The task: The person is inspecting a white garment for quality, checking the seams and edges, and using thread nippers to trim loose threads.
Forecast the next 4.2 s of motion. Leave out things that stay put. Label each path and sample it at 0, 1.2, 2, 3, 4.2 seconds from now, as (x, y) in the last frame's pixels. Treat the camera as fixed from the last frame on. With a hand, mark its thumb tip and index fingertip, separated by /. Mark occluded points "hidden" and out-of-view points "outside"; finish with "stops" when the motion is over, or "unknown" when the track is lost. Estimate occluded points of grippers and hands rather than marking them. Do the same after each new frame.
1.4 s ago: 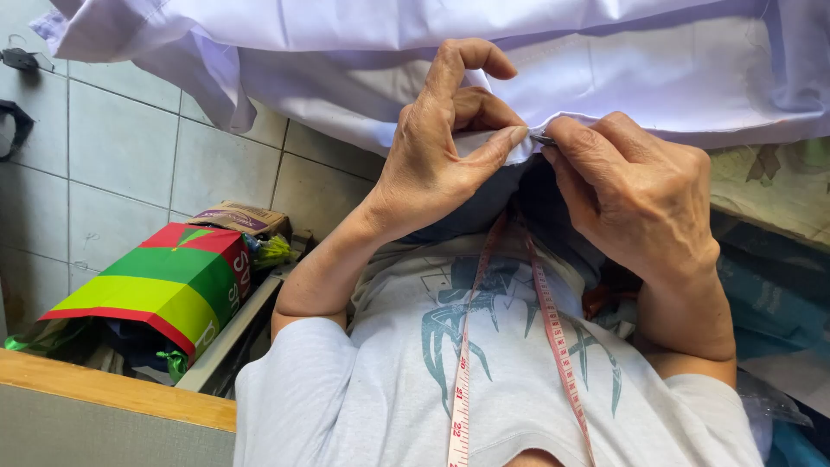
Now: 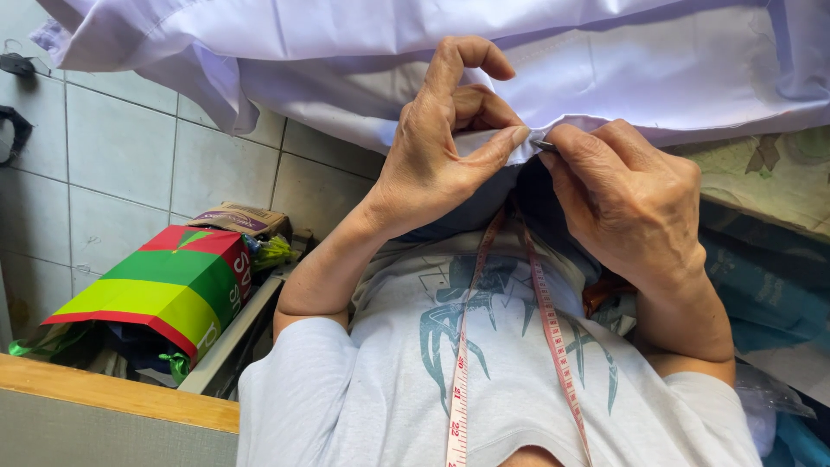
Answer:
white garment: (441, 52) (443, 53) (445, 51) (448, 69) (458, 77)
black thread nippers: (545, 144) (549, 147) hidden (609, 200) (565, 177)
left hand: (522, 131)/(503, 80) (526, 133)/(505, 79) (531, 145)/(502, 91) (518, 159)/(517, 179) (522, 185)/(522, 201)
right hand: (559, 142)/(554, 132) (550, 143)/(553, 137) (630, 162)/(694, 133) (597, 158)/(587, 166) (555, 179)/(567, 167)

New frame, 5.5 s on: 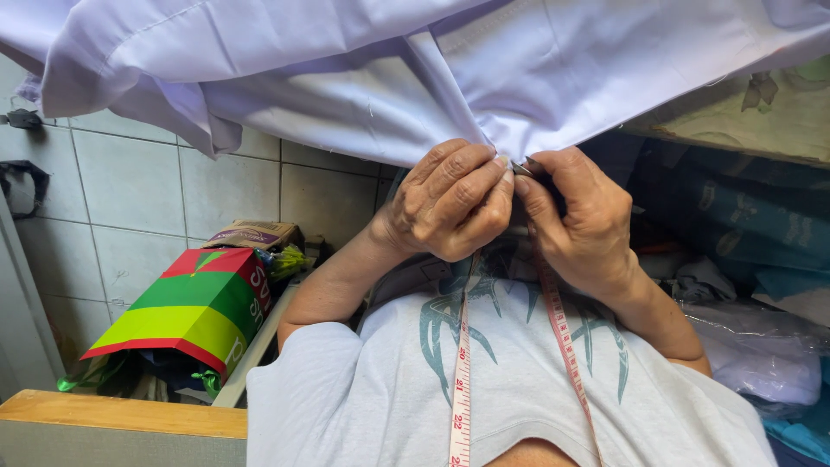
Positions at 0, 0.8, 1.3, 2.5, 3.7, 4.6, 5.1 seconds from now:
white garment: (415, 71) (418, 72) (406, 63) (377, 50) (421, 53) (422, 79) (422, 83)
black thread nippers: (537, 175) (578, 207) (652, 148) (613, 93) (744, 141) (548, 186) (547, 181)
left hand: (505, 189)/(511, 183) (500, 194)/(505, 198) (516, 150)/(509, 110) (503, 113)/(473, 61) (477, 136)/(504, 127) (506, 187)/(520, 182) (507, 190)/(520, 186)
right hand: (518, 176)/(525, 170) (522, 186)/(542, 173) (584, 115)/(604, 112) (574, 91)/(595, 99) (671, 94)/(722, 62) (540, 186)/(552, 179) (541, 181)/(549, 177)

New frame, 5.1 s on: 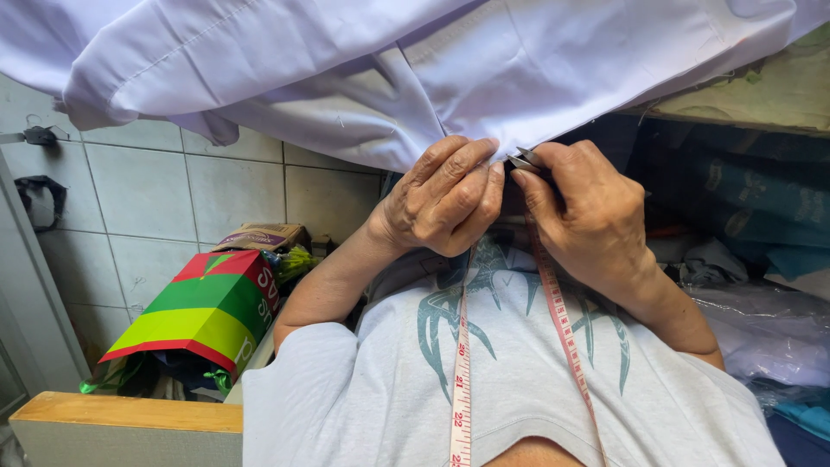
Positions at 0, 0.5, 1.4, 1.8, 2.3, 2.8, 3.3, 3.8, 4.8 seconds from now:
white garment: (396, 71) (394, 70) (396, 53) (383, 43) (369, 44) (377, 39) outside (383, 2) (378, 24)
black thread nippers: (532, 165) (534, 179) (729, 134) (636, 103) (529, 121) (567, 126) (591, 148) (637, 135) (673, 125)
left hand: (484, 173)/(499, 170) (485, 175)/(496, 177) (465, 130)/(493, 134) (497, 117)/(479, 97) (496, 120)/(478, 83) (498, 126)/(479, 87) (509, 132)/(507, 95) (501, 120)/(503, 87) (522, 175)/(501, 113)
right hand: (525, 165)/(534, 160) (532, 157)/(510, 155) (643, 102)/(693, 77) (579, 76)/(602, 49) (516, 123)/(535, 118) (518, 137)/(560, 113) (531, 117)/(540, 122) (551, 121)/(570, 112) (605, 121)/(640, 59)

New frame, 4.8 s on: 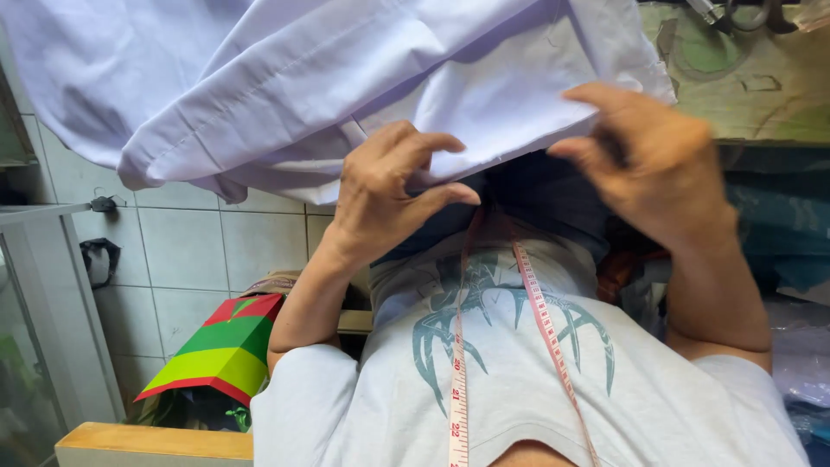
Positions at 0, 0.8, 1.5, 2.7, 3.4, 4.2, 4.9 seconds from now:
white garment: (350, 91) (357, 102) (361, 105) (364, 87) (345, 92) (326, 99) (333, 106)
black thread nippers: (610, 145) (511, 179) (509, 180) (511, 198) (513, 183) (515, 165) (520, 139)
left hand: (480, 196)/(456, 148) (474, 187)/(485, 185) (470, 197)/(481, 193) (475, 185)/(480, 189) (441, 172)/(437, 168) (459, 131)/(427, 101) (467, 142)/(436, 113)
right hand: (553, 148)/(570, 95) (505, 183)/(511, 172) (500, 187)/(506, 176) (492, 177)/(512, 175) (648, 122)/(615, 94) (486, 190)/(507, 146) (507, 142)/(518, 131)

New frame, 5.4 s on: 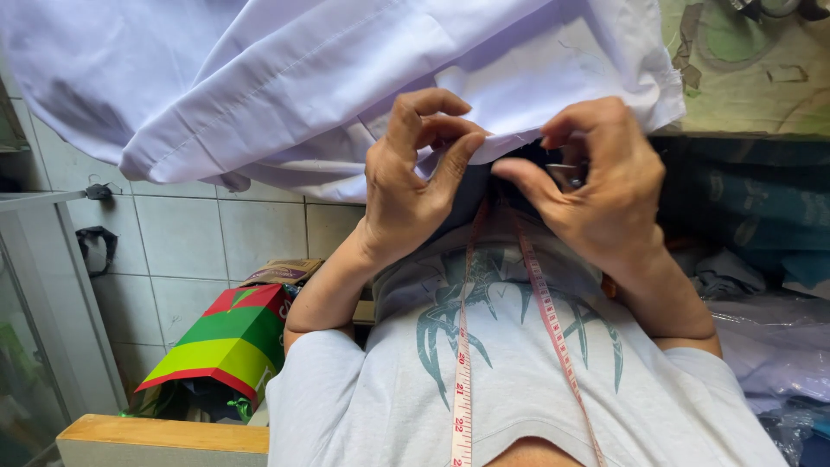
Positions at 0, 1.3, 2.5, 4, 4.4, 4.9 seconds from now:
white garment: (344, 88) (335, 88) (331, 100) (325, 100) (334, 94) (338, 91)
black thread nippers: (568, 174) (560, 185) (511, 167) (552, 174) (579, 171) (614, 166)
left hand: (481, 140)/(457, 111) (486, 159)/(480, 148) (470, 178)/(478, 183) (468, 172)/(471, 187) (499, 182)/(495, 182) (479, 141)/(466, 120)
right hand: (492, 164)/(553, 133) (533, 157)/(536, 137) (509, 169)/(516, 158) (503, 158)/(514, 155) (506, 150)/(514, 153) (550, 166)/(581, 105)

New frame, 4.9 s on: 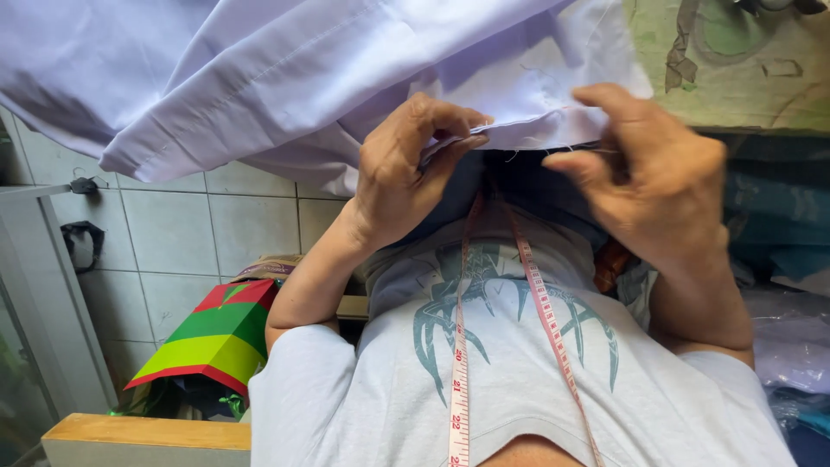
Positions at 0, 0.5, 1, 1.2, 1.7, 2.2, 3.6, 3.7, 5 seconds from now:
white garment: (331, 80) (316, 82) (313, 79) (316, 78) (325, 79) (339, 78) (349, 80) (344, 83) (347, 89)
black thread nippers: (612, 161) (755, 75) (520, 111) (518, 110) (580, 134) (624, 150) (673, 158) (620, 177) (552, 152)
left hand: (476, 134)/(463, 112) (486, 110)/(461, 84) (493, 109)/(464, 85) (496, 113)/(468, 86) (501, 123)/(479, 101) (502, 128)/(507, 112) (497, 142)/(503, 143) (536, 174)/(504, 146) (519, 158)/(522, 160)
right hand: (547, 160)/(580, 98) (695, 58)/outside (517, 113)/(518, 110) (515, 113)/(518, 107) (512, 126)/(556, 70) (563, 118)/(582, 104) (612, 130)/(637, 104) (563, 154)/(580, 119) (543, 155)/(554, 141)

